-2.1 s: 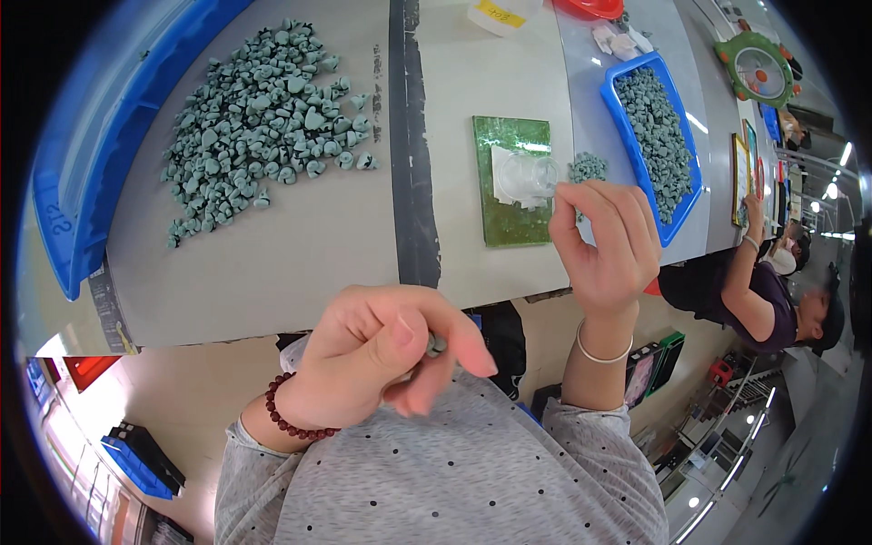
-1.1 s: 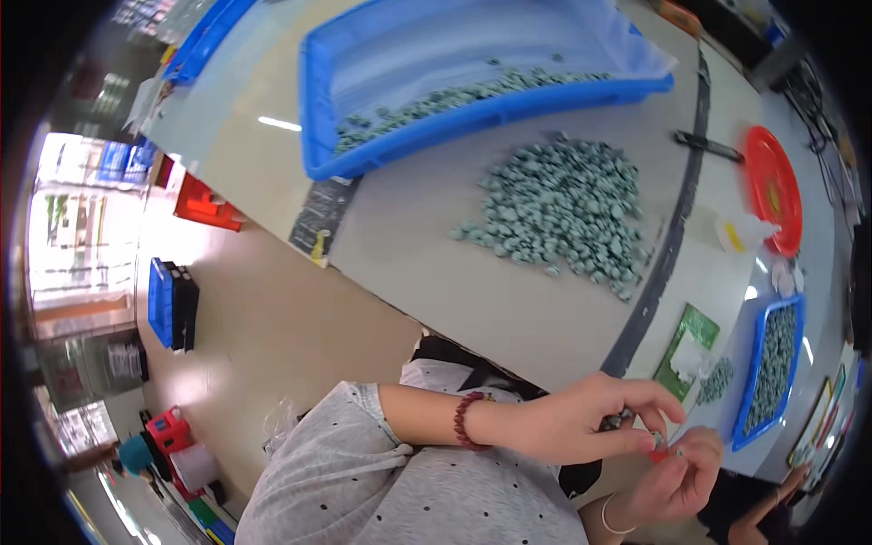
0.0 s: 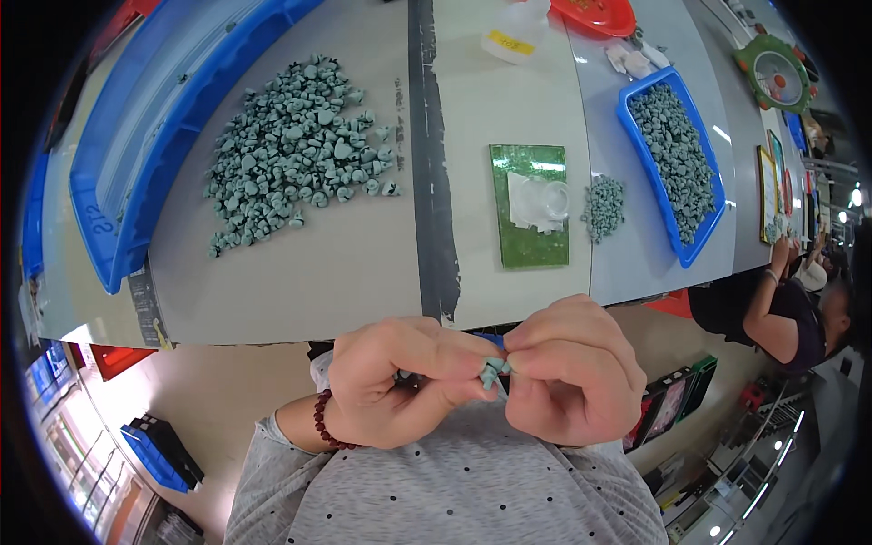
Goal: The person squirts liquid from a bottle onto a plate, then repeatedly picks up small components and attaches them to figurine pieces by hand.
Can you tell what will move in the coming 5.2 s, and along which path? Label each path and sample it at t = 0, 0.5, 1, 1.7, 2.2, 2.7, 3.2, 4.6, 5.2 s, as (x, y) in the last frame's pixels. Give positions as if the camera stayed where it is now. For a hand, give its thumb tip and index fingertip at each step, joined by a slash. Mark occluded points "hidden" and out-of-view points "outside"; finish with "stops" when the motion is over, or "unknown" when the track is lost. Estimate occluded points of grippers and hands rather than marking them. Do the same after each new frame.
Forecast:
handful of teal and black figurine pieces: (407, 380) (424, 386) (441, 392) hidden hidden (485, 356) hidden hidden hidden
teal and black figurine piece: (490, 373) (509, 378) (530, 387) (534, 394) (535, 394) (549, 377) hidden hidden hidden
left hand: (490, 389)/(453, 363) (488, 378)/(477, 369) (505, 399)/(499, 372) (494, 391)/(508, 386) (503, 395)/(511, 389) (527, 376)/(532, 352) (411, 232)/(419, 300) (551, 456)/(544, 439) (542, 494)/(537, 498)
right hand: (506, 355)/(516, 351) (508, 369)/(538, 368) (537, 380)/(566, 369) (526, 375)/(579, 399) (534, 392)/(601, 402) (534, 378)/(571, 341) (695, 205)/(705, 194) (569, 457)/(540, 424) (525, 485)/(542, 482)

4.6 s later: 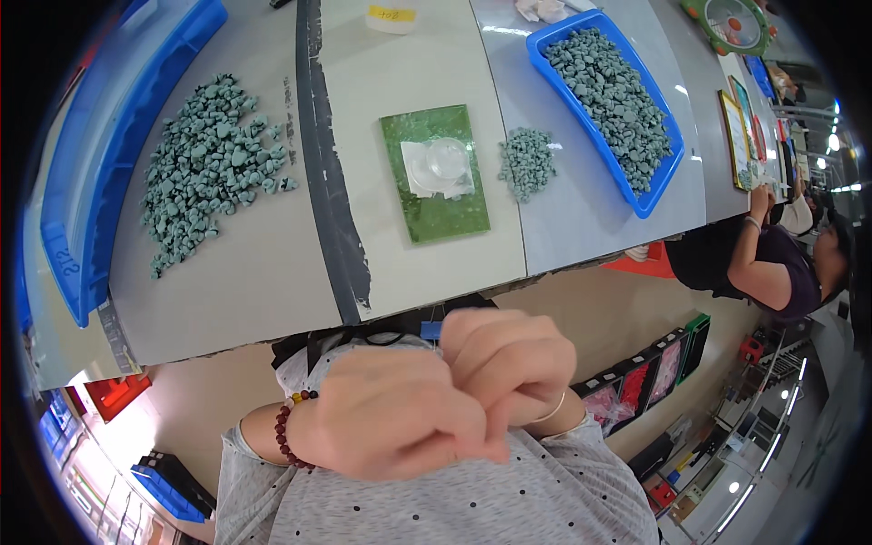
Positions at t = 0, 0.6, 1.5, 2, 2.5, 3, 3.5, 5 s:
tiny teal component: hidden hidden hidden hidden hidden hidden (557, 175) (516, 173)
left hand: (490, 451)/(468, 433) (496, 492)/(481, 498) (428, 535)/(406, 523) (331, 455)/(291, 451) (363, 361)/(299, 354) (266, 191)/(299, 255) (305, 314)/(314, 310) (326, 243)/(335, 291)
right hand: (498, 454)/(467, 416) (471, 483)/(483, 481) (431, 534)/(432, 518) (305, 464)/(296, 455) (342, 347)/(334, 319) (568, 198)/(572, 184) (574, 186)/(577, 178) (529, 189)/(529, 170)

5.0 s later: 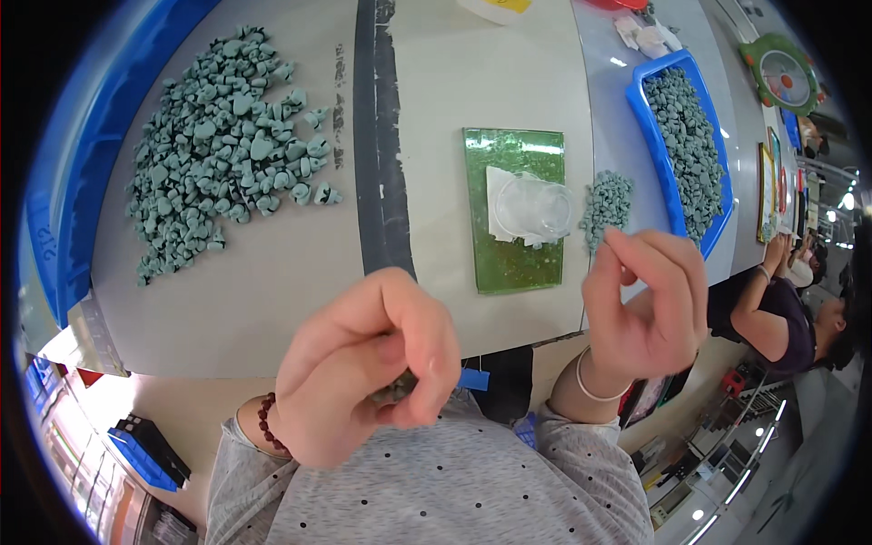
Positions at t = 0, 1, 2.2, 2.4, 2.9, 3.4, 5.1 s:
handful of teal and black figurine pieces: (395, 390) (360, 399) hidden hidden hidden (368, 406) (386, 397)
teal and black figurine piece: hidden (444, 403) (470, 400) (476, 396) (437, 397) (434, 399) hidden
tiny teal component: (604, 232) (572, 362) (474, 387) hidden hidden hidden hidden
left hand: (395, 316)/(397, 368) (443, 431)/(418, 383) (439, 398)/(431, 387) (459, 394)/(438, 386) (446, 387)/(385, 376) (435, 394)/(383, 355) (372, 290)/(400, 353)
right hand: (608, 248)/(625, 239) (550, 340)/(577, 336) (477, 394)/(501, 386) (504, 394)/(512, 386) (484, 391)/(486, 390) (479, 400)/(492, 407) (623, 255)/(629, 248)

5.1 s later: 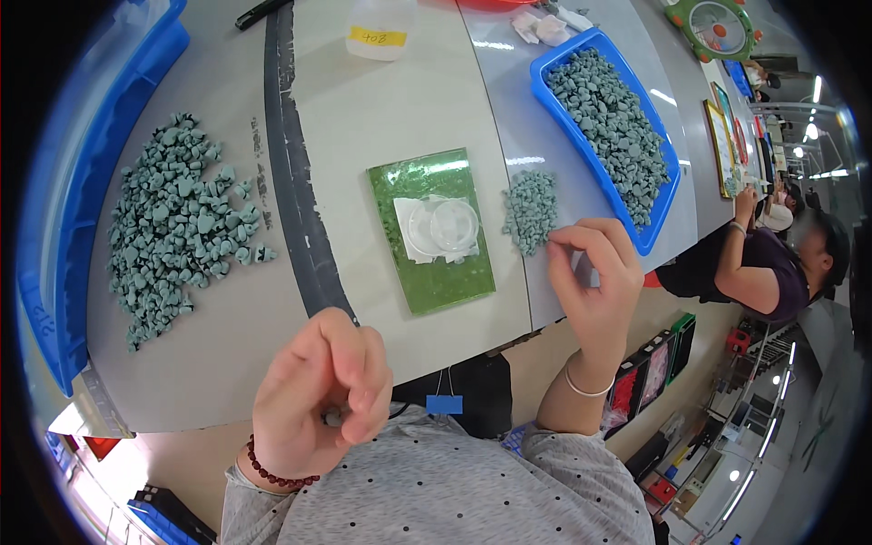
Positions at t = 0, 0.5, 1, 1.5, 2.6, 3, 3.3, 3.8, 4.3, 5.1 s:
handful of teal and black figurine pieces: (332, 416) (334, 403) (341, 411) hidden hidden hidden (306, 423) (313, 412) hidden hidden
teal and black figurine piece: hidden hidden hidden hidden hidden (334, 399) (350, 397) (373, 395) (402, 414) (429, 430)
tiny teal component: (548, 241) (554, 243) (553, 243) (451, 422) (493, 283) (506, 236) (495, 233) (459, 311) (412, 407) hidden
left hand: (305, 325)/(340, 377) (362, 408)/(371, 394) (397, 418)/(404, 410) (435, 419)/(432, 418) (414, 412)/(409, 415) (322, 410)/(367, 387) (376, 455)/(380, 427) (377, 416)/(391, 385) (402, 418)/(369, 414) (393, 423)/(399, 432)
right hand: (567, 248)/(569, 240) (567, 249)/(571, 243) (572, 250)/(575, 244) (441, 415)/(452, 416) (432, 396)/(431, 394) (524, 236)/(521, 233) (515, 233)/(510, 224) (490, 332)/(486, 322) (419, 402)/(420, 387) (431, 430)/(457, 440)

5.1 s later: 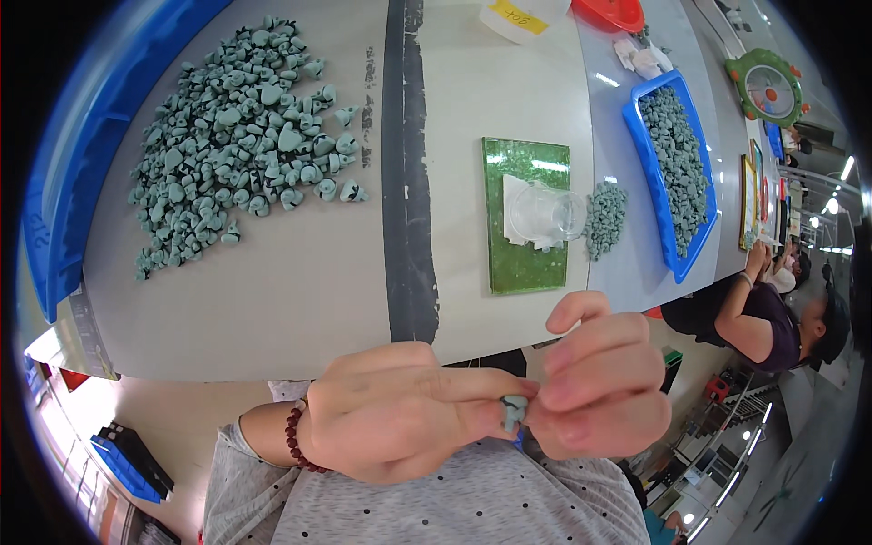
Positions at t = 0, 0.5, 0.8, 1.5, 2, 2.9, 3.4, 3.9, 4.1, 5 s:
teal and black figurine piece: (514, 411) (511, 413) (609, 324) (701, 204) hidden hidden hidden hidden hidden hidden
left hand: (456, 403)/(489, 411) (487, 418)/(492, 418) (450, 401)/(375, 360) (288, 250)/(305, 264) (434, 410)/(437, 446) (423, 484)/(377, 467) (445, 518)/(410, 497) (425, 467)/(381, 448) (450, 448)/(409, 453) (459, 467)/(398, 439)
right hand: (513, 412)/(556, 421) (504, 409)/(564, 431) (476, 434)/(474, 427) (695, 212)/(713, 199) (654, 244)/(649, 237) (416, 464)/(431, 458) (424, 483)/(435, 458) (422, 451)/(434, 442) (440, 447)/(458, 442) (449, 450)/(462, 439)

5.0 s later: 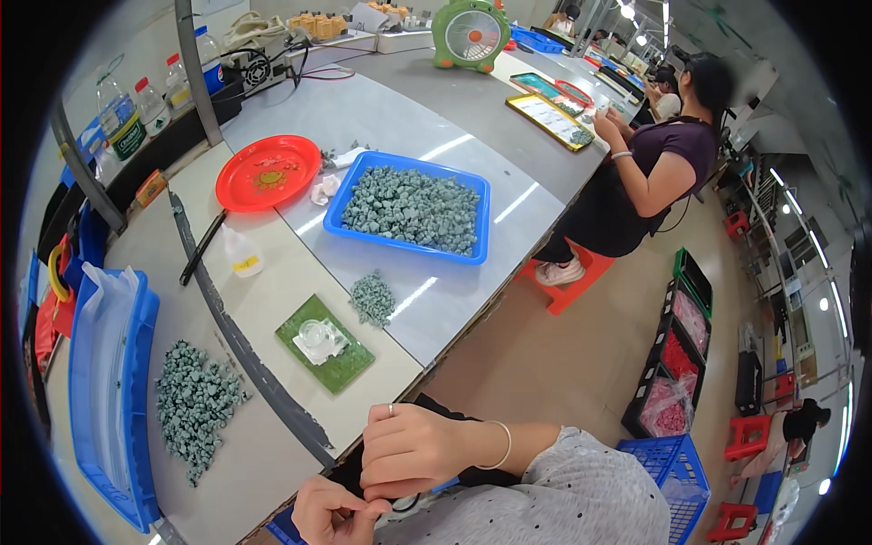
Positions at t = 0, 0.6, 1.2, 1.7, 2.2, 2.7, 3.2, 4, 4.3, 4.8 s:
left hand: (397, 502)/(350, 503) outside/(377, 541) (396, 490)/(348, 499) (400, 515)/(351, 503) (399, 491)/(357, 498) (411, 526)/(376, 516) (399, 495)/(355, 496) (431, 512)/(410, 498) (418, 472)/(426, 458) (436, 441)/(431, 429)
right hand: (373, 491)/(375, 480) (410, 517)/(411, 509) (371, 487)/(362, 475) (387, 509)/(380, 493) (377, 487)/(366, 471) (395, 514)/(388, 494) (378, 490)/(375, 471) (423, 491)/(424, 478) (424, 411)/(421, 403) (443, 364)/(439, 373)

